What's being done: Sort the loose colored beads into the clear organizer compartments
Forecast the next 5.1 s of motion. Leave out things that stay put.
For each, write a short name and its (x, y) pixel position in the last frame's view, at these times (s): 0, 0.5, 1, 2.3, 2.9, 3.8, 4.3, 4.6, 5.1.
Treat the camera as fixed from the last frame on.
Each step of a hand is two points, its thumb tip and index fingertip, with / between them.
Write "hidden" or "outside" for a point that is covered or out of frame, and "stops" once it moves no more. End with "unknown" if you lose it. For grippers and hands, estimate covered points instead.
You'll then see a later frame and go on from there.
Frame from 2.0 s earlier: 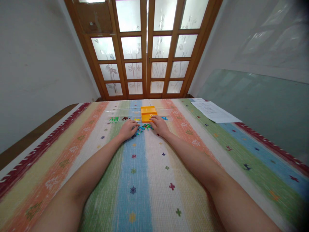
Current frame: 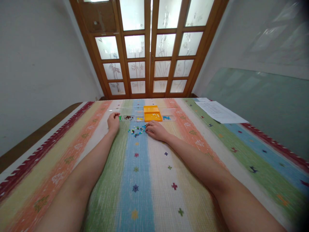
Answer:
small dark bead: hidden hidden (145, 128) (135, 123) (138, 125) (133, 120) hidden hidden hidden
small green bead: hidden hidden hidden hidden hidden hidden (137, 126) (133, 121) (117, 115)
left hand: (118, 117)/(120, 115) (145, 132)/(148, 132) (145, 131)/(146, 131) (136, 125)/(137, 125) (138, 127)/(139, 128) (132, 121)/(134, 120) (138, 128)/(137, 128) (133, 122)/(133, 121) (118, 117)/(117, 115)

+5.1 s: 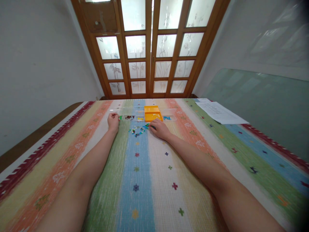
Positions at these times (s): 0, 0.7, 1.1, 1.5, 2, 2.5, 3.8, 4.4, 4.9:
small pale bead: hidden hidden hidden (151, 123) (158, 117) hidden hidden hidden hidden
left hand: (118, 116)/(117, 115) (118, 117)/(115, 112) (124, 118)/(124, 113) (132, 123)/(135, 123) (134, 125)/(136, 125) (134, 125)/(137, 125) (135, 125)/(137, 126) (141, 128)/(144, 129) (139, 128)/(141, 129)
right hand: (150, 127)/(149, 128) (149, 129)/(149, 128) (149, 129)/(149, 129) (152, 124)/(151, 125) (158, 118)/(157, 118) (157, 120)/(153, 118) (147, 131)/(143, 131) (149, 127)/(148, 127) (155, 122)/(154, 122)

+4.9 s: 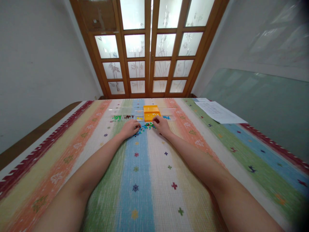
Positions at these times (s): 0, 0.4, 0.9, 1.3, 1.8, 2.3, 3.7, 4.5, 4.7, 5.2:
small pale bead: hidden hidden hidden (151, 124) (157, 117) (158, 115) hidden hidden hidden hidden
left hand: (139, 128)/(141, 128) (138, 129)/(140, 129) (138, 127)/(139, 128) (139, 129)/(141, 129) (139, 127)/(139, 127) (132, 120)/(132, 119) (130, 121)/(130, 122) (137, 128)/(137, 128) (139, 129)/(139, 129) (139, 127)/(139, 128)
right hand: (154, 122)/(153, 122) (152, 127)/(149, 127) (152, 126)/(151, 126) (152, 125)/(151, 126) (158, 119)/(156, 118) (159, 117)/(157, 115) (158, 119)/(155, 118) (157, 120)/(154, 120) (150, 125)/(148, 126) (147, 131)/(144, 131)

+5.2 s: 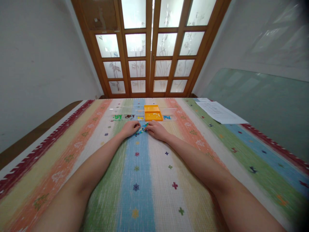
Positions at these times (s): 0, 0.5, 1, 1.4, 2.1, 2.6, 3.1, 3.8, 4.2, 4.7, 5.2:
small green bead: hidden hidden hidden hidden (145, 129) (146, 130) (141, 124) (118, 115) (116, 115) hidden hidden
small blue bead: hidden hidden hidden hidden hidden hidden (156, 118) (156, 119) (156, 118) (167, 116) hidden
left hand: (139, 127)/(140, 128) (139, 127)/(140, 128) (140, 127)/(141, 128) (142, 130)/(143, 131) (144, 133)/(145, 132) (144, 133)/(146, 133) (141, 126)/(142, 127) (119, 116)/(119, 116) (116, 116)/(116, 116) (120, 117)/(120, 118) (122, 119)/(121, 120)
right hand: (147, 130)/(145, 131) (148, 131)/(144, 132) (147, 131)/(147, 131) (147, 132)/(145, 133) (151, 124)/(151, 125) (160, 116)/(159, 116) (157, 119)/(156, 119) (157, 120)/(156, 119) (157, 121)/(156, 120) (169, 118)/(167, 118) (165, 119)/(164, 120)

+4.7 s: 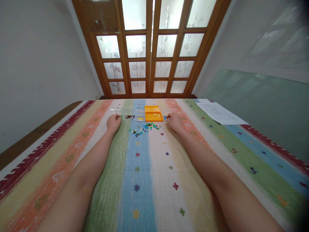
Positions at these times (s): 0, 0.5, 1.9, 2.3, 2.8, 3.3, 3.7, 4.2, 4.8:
left hand: (120, 118)/(120, 118) (122, 119)/(122, 120) (122, 118)/(121, 120) (123, 118)/(121, 120) (123, 118)/(121, 120) (122, 118)/(122, 119) (123, 118)/(122, 120) (122, 117)/(122, 119) (129, 130)/(131, 129)
right hand: (169, 118)/(167, 119) (165, 120)/(164, 120) (163, 119)/(162, 120) stops

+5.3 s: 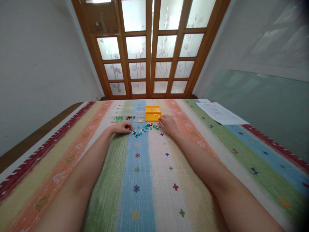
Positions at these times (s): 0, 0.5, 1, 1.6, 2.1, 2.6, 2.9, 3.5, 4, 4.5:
small green bead: (131, 131) (131, 126) (121, 117) (116, 116) hidden hidden hidden hidden hidden hidden
small blue bead: hidden hidden hidden hidden (147, 126) (169, 115) (169, 116) (165, 116) hidden hidden
left hand: (131, 133)/(132, 132) (132, 128)/(131, 129) (123, 118)/(122, 117) (117, 117)/(116, 118) (122, 118)/(122, 118) (128, 122)/(129, 122) (129, 122)/(129, 123) (133, 125)/(133, 126) stops
right hand: (160, 121)/(159, 122) (145, 133)/(142, 129) (145, 133)/(143, 133) (145, 134)/(144, 134) (147, 129)/(147, 130) (170, 115)/(169, 116) (170, 116)/(169, 117) (167, 117)/(165, 117) (167, 120)/(163, 118) (167, 120)/(163, 119)

